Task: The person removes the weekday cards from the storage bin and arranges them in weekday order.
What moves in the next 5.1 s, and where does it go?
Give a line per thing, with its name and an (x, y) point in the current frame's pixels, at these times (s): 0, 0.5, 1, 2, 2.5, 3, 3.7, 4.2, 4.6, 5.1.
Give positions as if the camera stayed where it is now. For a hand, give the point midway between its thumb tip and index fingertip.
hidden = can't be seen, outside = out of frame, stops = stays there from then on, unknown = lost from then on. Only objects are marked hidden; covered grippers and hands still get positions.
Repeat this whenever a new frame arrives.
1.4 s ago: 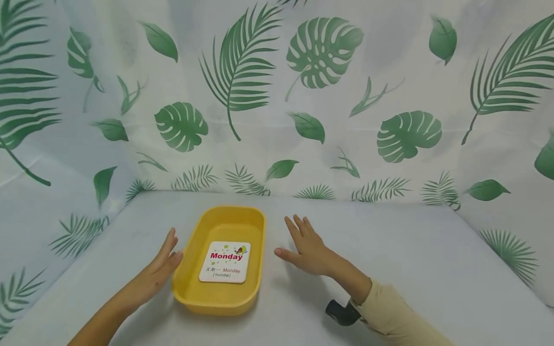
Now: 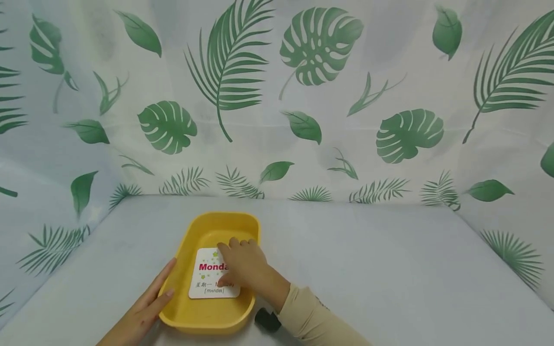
white Monday card: (216, 273) (215, 275) (215, 275) (276, 230) (293, 232) (291, 241) (289, 249) stops
right hand: (228, 265) (224, 257) (223, 257) (289, 215) (305, 218) (302, 227) (298, 235) (296, 241) stops

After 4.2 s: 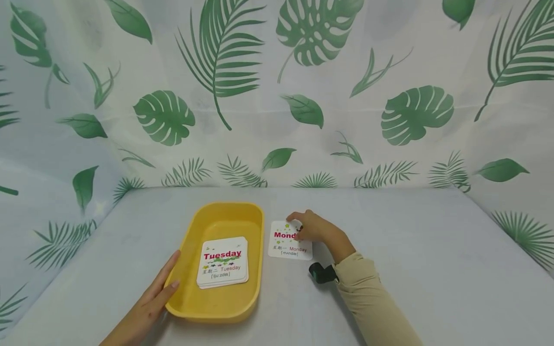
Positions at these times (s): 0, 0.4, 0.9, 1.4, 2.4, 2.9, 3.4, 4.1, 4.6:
right hand: (300, 230) (300, 230) (301, 232) (302, 230) (234, 235) (240, 246) (238, 250) (236, 243) (234, 237)

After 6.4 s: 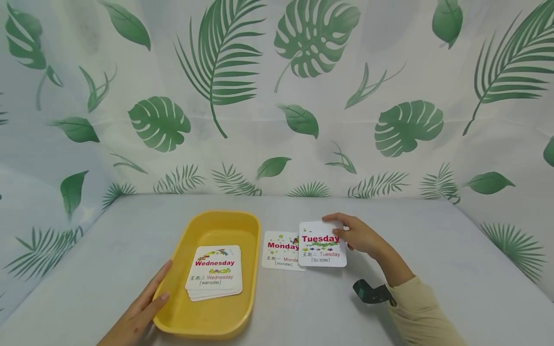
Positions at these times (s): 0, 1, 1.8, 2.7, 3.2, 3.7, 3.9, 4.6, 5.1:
white Tuesday card: (322, 244) (334, 253) (334, 256) (334, 258) (334, 259) (334, 259) (335, 260) (335, 265) (335, 265)
right hand: (337, 225) (346, 237) (346, 242) (345, 245) (345, 246) (344, 247) (345, 247) (257, 231) (220, 269)

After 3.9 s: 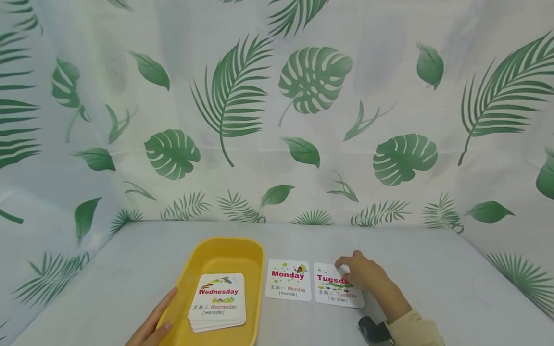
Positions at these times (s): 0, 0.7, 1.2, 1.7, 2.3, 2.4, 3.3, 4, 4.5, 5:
white Wednesday card: (218, 297) (218, 297) (218, 297) (215, 302) (216, 299) (217, 292) (217, 279) (321, 267) (369, 273) (391, 279)
right hand: (349, 274) (261, 255) (223, 294) (224, 297) (225, 279) (226, 274) (236, 256) (339, 252) (387, 259) (408, 264)

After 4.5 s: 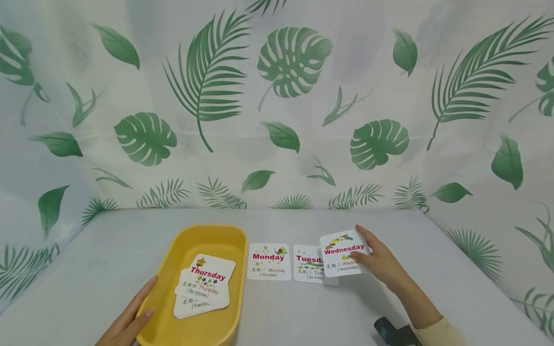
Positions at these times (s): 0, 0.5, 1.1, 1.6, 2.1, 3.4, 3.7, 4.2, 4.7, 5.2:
white Wednesday card: (345, 253) (364, 258) (364, 259) (364, 264) stops
right hand: (361, 239) (380, 243) (380, 245) (382, 252) (382, 254) (383, 256) stops

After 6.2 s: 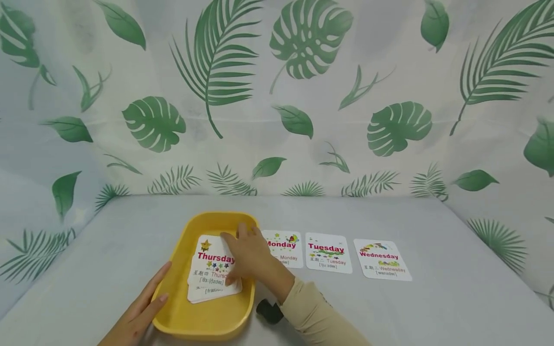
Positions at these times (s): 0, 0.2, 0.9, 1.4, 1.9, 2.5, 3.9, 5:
white Thursday card: (215, 263) (211, 267) (227, 237) (282, 258) (284, 273) (282, 292) (280, 298) (282, 298)
right hand: (233, 257) (227, 252) (254, 223) (301, 241) (299, 253) (294, 271) (295, 283) (296, 285)

